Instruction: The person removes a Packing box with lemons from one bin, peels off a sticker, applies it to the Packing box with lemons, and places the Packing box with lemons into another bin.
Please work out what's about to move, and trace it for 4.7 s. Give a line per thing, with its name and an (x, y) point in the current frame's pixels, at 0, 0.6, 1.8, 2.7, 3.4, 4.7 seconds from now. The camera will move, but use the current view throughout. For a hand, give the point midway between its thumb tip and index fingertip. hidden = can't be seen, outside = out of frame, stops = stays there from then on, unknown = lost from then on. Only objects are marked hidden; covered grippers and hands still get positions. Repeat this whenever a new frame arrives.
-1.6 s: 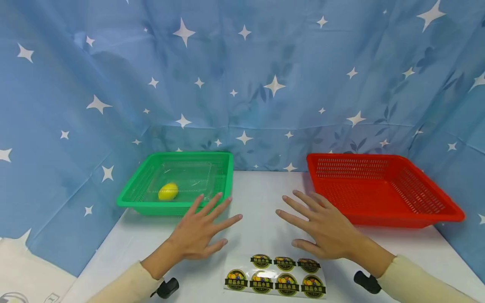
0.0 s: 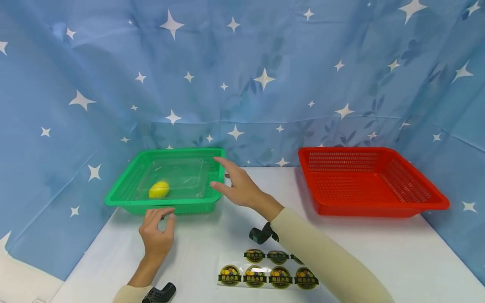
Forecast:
clear plastic box with a lemon: (172, 178) (172, 178) (172, 179) (170, 177) (172, 175) (204, 158)
left hand: (175, 211) (156, 208) (155, 206) (155, 205) (153, 206) (152, 208)
right hand: (216, 170) (209, 162) (203, 167) (201, 175) (204, 171) (244, 154)

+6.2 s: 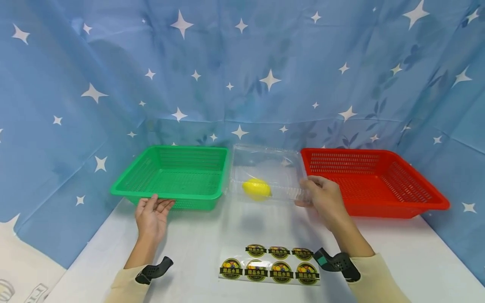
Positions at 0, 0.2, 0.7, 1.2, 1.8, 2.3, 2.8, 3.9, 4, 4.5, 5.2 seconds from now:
clear plastic box with a lemon: (267, 175) (268, 180) (272, 195) (271, 204) (270, 209) (268, 213) stops
left hand: (157, 198) (157, 198) (156, 198) (157, 198) (159, 199) (161, 198) (178, 204) (232, 245) (234, 247) (239, 256) (240, 260)
right hand: (307, 178) (309, 183) (314, 198) (314, 207) (310, 212) (309, 212) (312, 212) (306, 218) (301, 224) (270, 260) (261, 257)

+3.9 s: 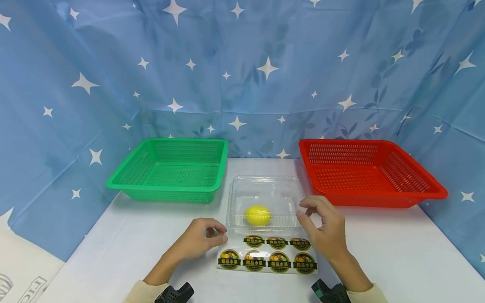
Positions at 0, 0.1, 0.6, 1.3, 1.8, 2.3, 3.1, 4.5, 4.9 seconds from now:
round black and gold fruit sticker: (254, 241) (254, 241) (254, 241) (254, 249) (253, 249) (253, 250) (254, 252) (262, 230) (267, 214)
left hand: (230, 237) (232, 240) (237, 248) (238, 252) (238, 253) (239, 253) (239, 253) (237, 234) (252, 212)
right hand: (304, 210) (299, 217) (267, 252) (259, 249) (258, 250) (258, 251) (258, 252) (269, 227) (275, 211)

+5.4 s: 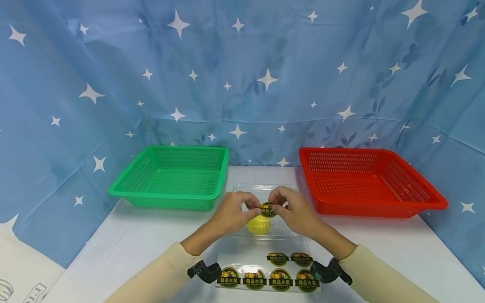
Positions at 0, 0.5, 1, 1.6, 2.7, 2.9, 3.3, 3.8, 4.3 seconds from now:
left hand: (265, 210) (264, 206) (264, 204) (263, 207) (262, 207) (261, 207) (260, 207) (255, 215) (238, 222)
right hand: (274, 206) (274, 202) (274, 204) (272, 205) (273, 199) (273, 199) (274, 198) (284, 212) (304, 220)

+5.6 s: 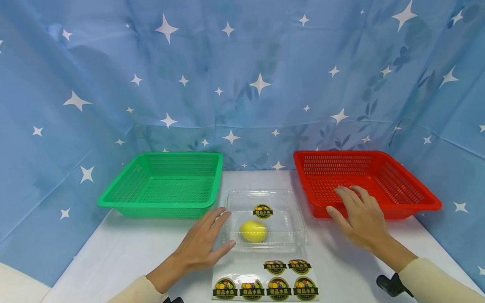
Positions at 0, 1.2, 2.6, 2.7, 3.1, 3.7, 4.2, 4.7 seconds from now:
clear plastic box with a lemon: (263, 220) (264, 219) (269, 213) (271, 211) (289, 190) (321, 173) (347, 171) (359, 171)
round black and gold fruit sticker: (262, 211) (263, 211) (266, 205) (269, 203) (284, 182) (317, 164) (343, 162) (357, 162)
left hand: (236, 226) (235, 215) (236, 213) (237, 210) (250, 191) (283, 172) (309, 170) (326, 164)
right hand: (338, 200) (427, 204) (418, 206) stops

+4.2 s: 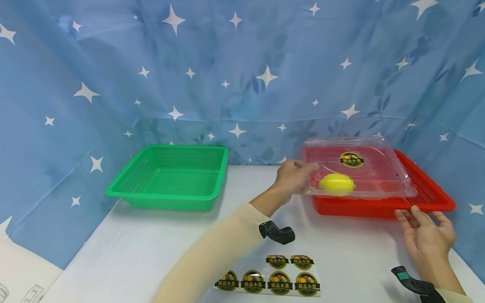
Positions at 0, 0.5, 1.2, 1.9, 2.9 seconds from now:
clear plastic box with a lemon: (355, 168) (368, 169) (362, 178) (360, 180) (356, 183)
round black and gold fruit sticker: (352, 159) (366, 159) (361, 171) (361, 176) (355, 179)
left hand: (316, 166) (333, 161) (338, 167) (346, 186) (327, 188)

